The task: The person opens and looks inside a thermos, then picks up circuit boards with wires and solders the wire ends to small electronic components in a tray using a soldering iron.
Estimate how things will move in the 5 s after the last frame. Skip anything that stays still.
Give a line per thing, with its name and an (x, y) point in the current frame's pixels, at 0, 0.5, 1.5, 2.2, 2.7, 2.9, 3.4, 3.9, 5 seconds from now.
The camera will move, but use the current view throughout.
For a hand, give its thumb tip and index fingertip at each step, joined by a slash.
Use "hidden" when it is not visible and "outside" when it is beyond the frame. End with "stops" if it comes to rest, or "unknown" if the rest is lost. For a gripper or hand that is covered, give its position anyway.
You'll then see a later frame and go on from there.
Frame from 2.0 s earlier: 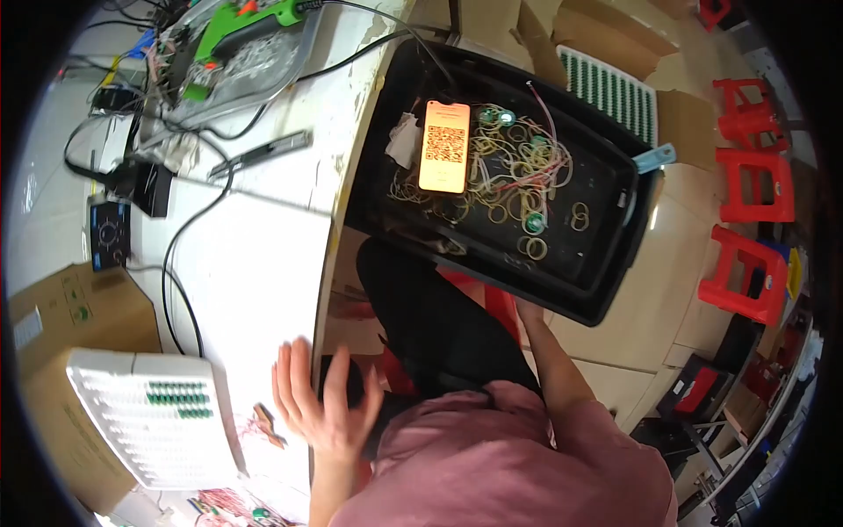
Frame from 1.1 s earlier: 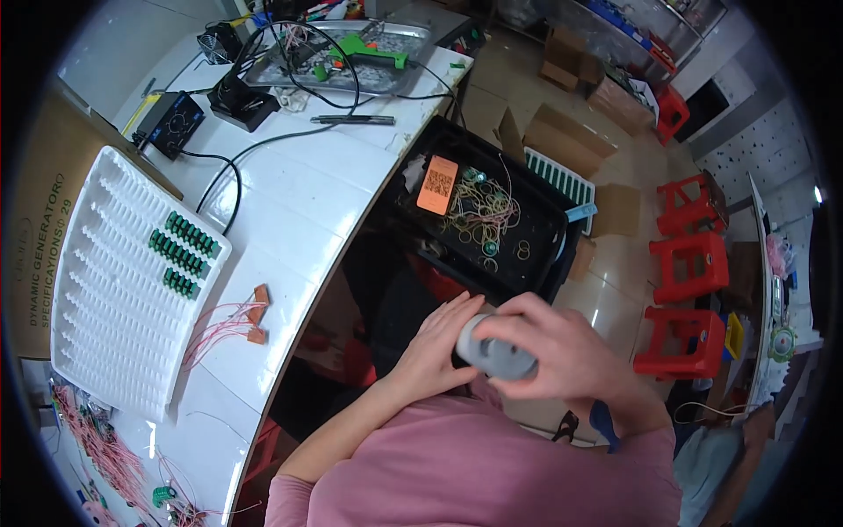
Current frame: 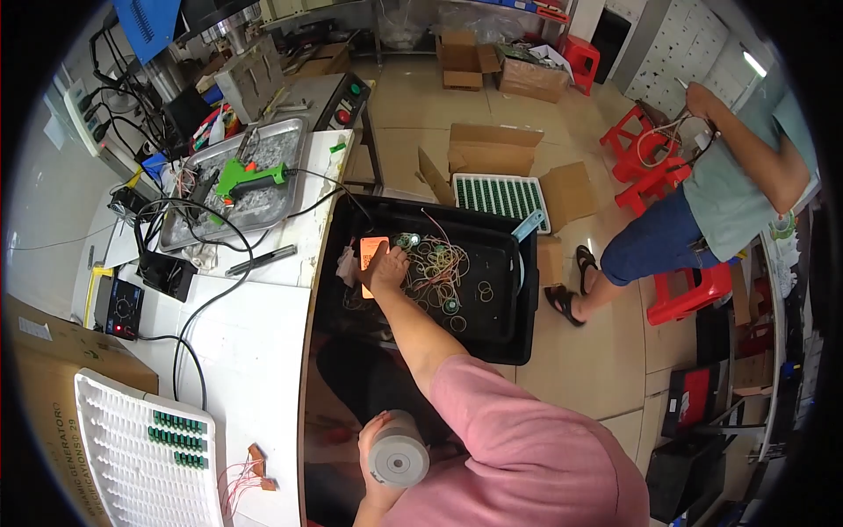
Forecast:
white thermos body: (394, 432) (395, 479) outside (384, 525) outside outside hidden hidden hidden
gray thermos lid: (398, 460) (376, 462) outside outside hidden (625, 501) (643, 405) (669, 408) (599, 390)
left hand: (426, 452)/(381, 421) (434, 481)/(393, 458) (391, 505)/(317, 484) outside/(403, 495) outside/(443, 518) outside unknown
right hand: (357, 270)/(387, 247) (375, 394)/(367, 368) outside outside unknown

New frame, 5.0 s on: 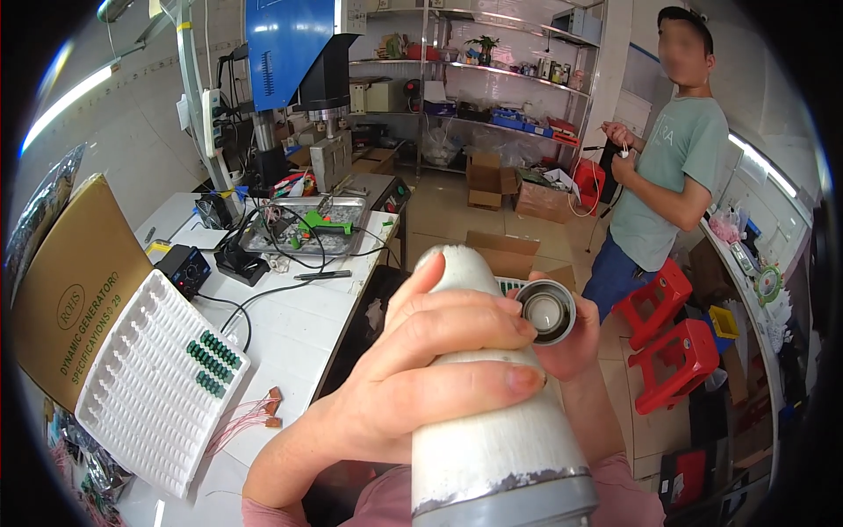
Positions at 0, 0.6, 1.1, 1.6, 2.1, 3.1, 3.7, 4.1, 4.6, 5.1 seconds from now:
white thermos body: (485, 408) (479, 490) outside outside outside (329, 477) (301, 433) (360, 415) (426, 426) (448, 405)
gray thermos lid: (544, 311) (557, 354) (523, 388) (509, 396) (504, 401) (289, 454) (301, 417) (406, 406) (460, 451) (460, 421)
left hand: (512, 384)/(504, 384) (488, 511)/(507, 448) outside outside outside (352, 486)/(352, 436) (339, 454)/(326, 408) (392, 431)/(383, 391) (417, 434)/(429, 407) (360, 348)/(358, 330)
right hand: (575, 291)/(533, 270) (592, 334)/(549, 311) (562, 368)/(514, 345) (553, 380)/(500, 351) (548, 385)/(496, 356) (314, 489)/(253, 452) (300, 445)/(293, 401) (385, 418)/(424, 389) (450, 433)/(450, 438) (451, 407)/(454, 413)

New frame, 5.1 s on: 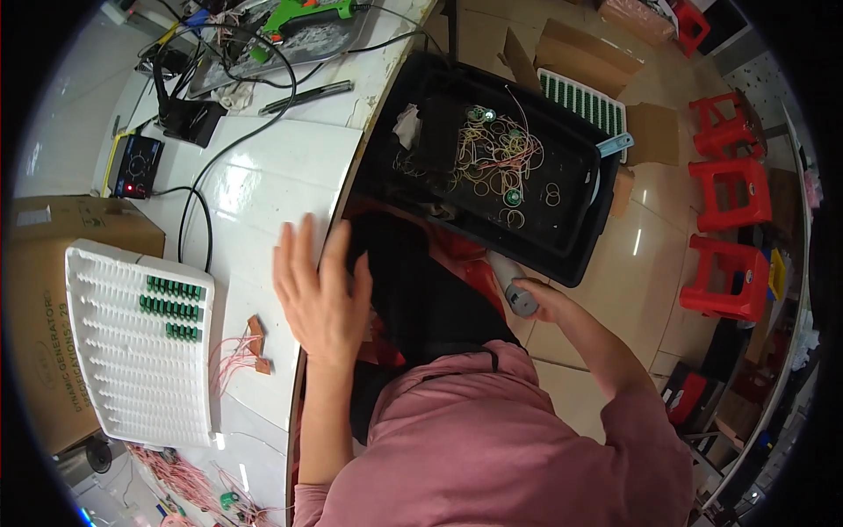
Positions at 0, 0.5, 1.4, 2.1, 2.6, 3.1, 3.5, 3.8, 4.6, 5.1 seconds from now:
small circuit board with red and white wires: (263, 365) (263, 365) (263, 365) (263, 365) (263, 365) (263, 365) (263, 365) (263, 365) (263, 365) (283, 351)
bunch of brown circuit boards with wires: (256, 335) (256, 335) (256, 335) (256, 335) (256, 335) (256, 335) (256, 335) (256, 335) (256, 335) (273, 325)
left hand: (354, 260)/(340, 225) (351, 199)/(340, 164) (356, 155)/(346, 133) (251, 420)/(243, 395) unknown
right hand: (512, 281)/(512, 283) (424, 139)/(435, 147) (400, 143)/(421, 154) (455, 250)/(487, 221) (435, 352)/(453, 297) (490, 239)/(497, 221) (479, 239)/(482, 220) (393, 281)/(404, 271) (220, 311)/(217, 306) (221, 410)/(200, 403)

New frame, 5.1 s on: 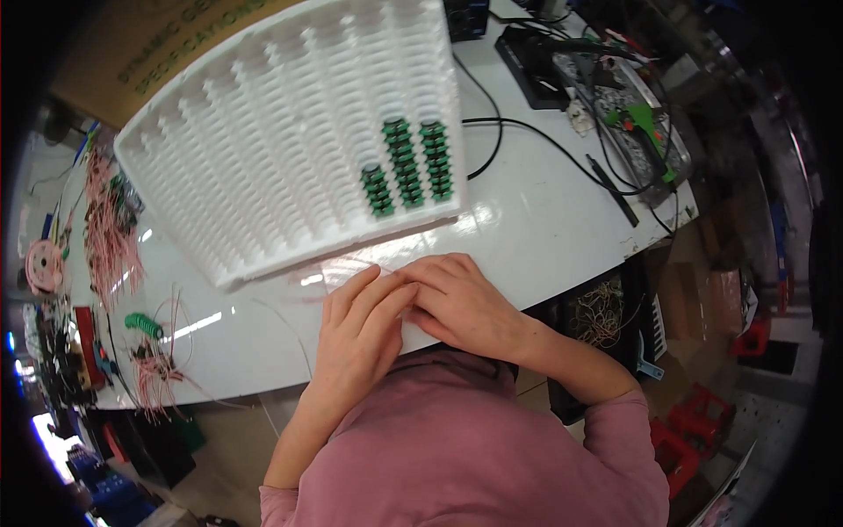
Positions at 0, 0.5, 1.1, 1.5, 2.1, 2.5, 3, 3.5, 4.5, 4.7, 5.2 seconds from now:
small circuit board with red and white wires: (427, 291) (434, 293) (380, 290) (362, 303) (410, 272) (406, 278) (380, 279) (374, 255) (418, 301) (426, 304) (430, 300)
left hand: (391, 321)/(407, 290) (397, 295)/(403, 277) (361, 321)/(367, 303) (372, 336)/(379, 319) (384, 311)/(402, 299) (376, 326)/(391, 318) (362, 334)/(357, 307) (387, 295)/(395, 254) (401, 324)/(406, 302) (389, 324)/(397, 307) (389, 325)/(396, 310)
right hand: (416, 314)/(404, 289) (516, 248)/(512, 241) (418, 300)/(405, 258) (395, 311)/(381, 287) (416, 285)/(402, 247) (402, 294)/(381, 265) (393, 330)/(395, 274) (410, 305)/(424, 253) (425, 309)/(424, 288) (425, 308)/(428, 283) (402, 300)/(393, 284)

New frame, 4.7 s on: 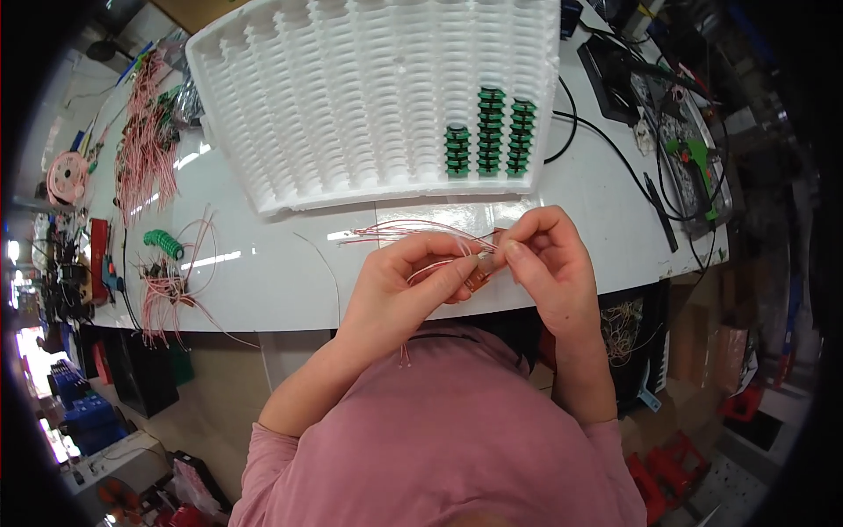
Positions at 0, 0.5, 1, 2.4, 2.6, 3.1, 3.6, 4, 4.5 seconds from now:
small circuit board with red and white wires: (482, 265) (476, 262) (472, 267) (494, 236) (487, 238) (380, 299) (385, 356) (448, 369) (445, 285)
left hand: (465, 265)/(472, 252) (460, 268)/(466, 257) (469, 259)/(473, 252) (493, 233)/(497, 229) (485, 232)/(494, 230) (375, 285)/(393, 286) (359, 343)/(379, 333) (435, 345)/(452, 336) (434, 232)/(457, 240)
right hand: (503, 256)/(510, 235) (479, 247)/(473, 231) (487, 245)/(474, 227) (505, 209)/(496, 207) (497, 212)/(483, 205) (365, 265)/(356, 249) (363, 326)/(351, 306) (464, 326)/(449, 310) (647, 73)/(655, 75)

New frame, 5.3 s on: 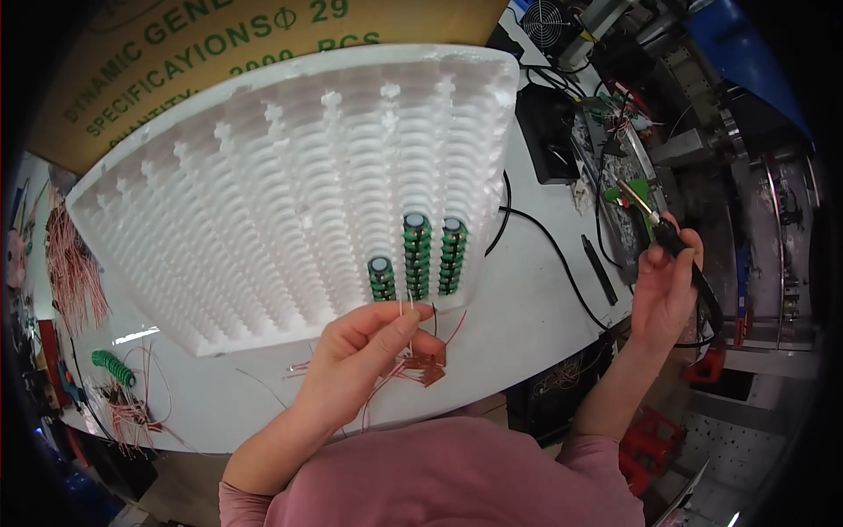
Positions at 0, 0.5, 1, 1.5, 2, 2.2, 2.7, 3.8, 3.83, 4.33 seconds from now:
small circuit board with red and white wires: (429, 353) (333, 411) (441, 339) (431, 319) (432, 300) (433, 298) (437, 301) (460, 282) (460, 282) hidden
black-handled soldering iron: (669, 240) (655, 288) (639, 262) (609, 241) (573, 219) (558, 210) (540, 204) (534, 202) (535, 203) (528, 200)
left hand: (403, 319)/(425, 312) (365, 383)/(368, 365) (424, 282)/(446, 283) (410, 267)/(436, 267) (402, 258)/(428, 261) (402, 254)/(427, 259) (403, 253)/(425, 258) (407, 252)/(433, 253) (408, 252)/(434, 254) unknown
right hand: (695, 253)/(682, 226) (699, 304)/(677, 276) (697, 273)/(665, 245) (674, 240)/(630, 219) (614, 201)/(585, 191) (580, 189)/(562, 181) (541, 181)/(535, 179) (533, 180)/(530, 177) (533, 180)/(530, 177) (523, 179)/(523, 179)

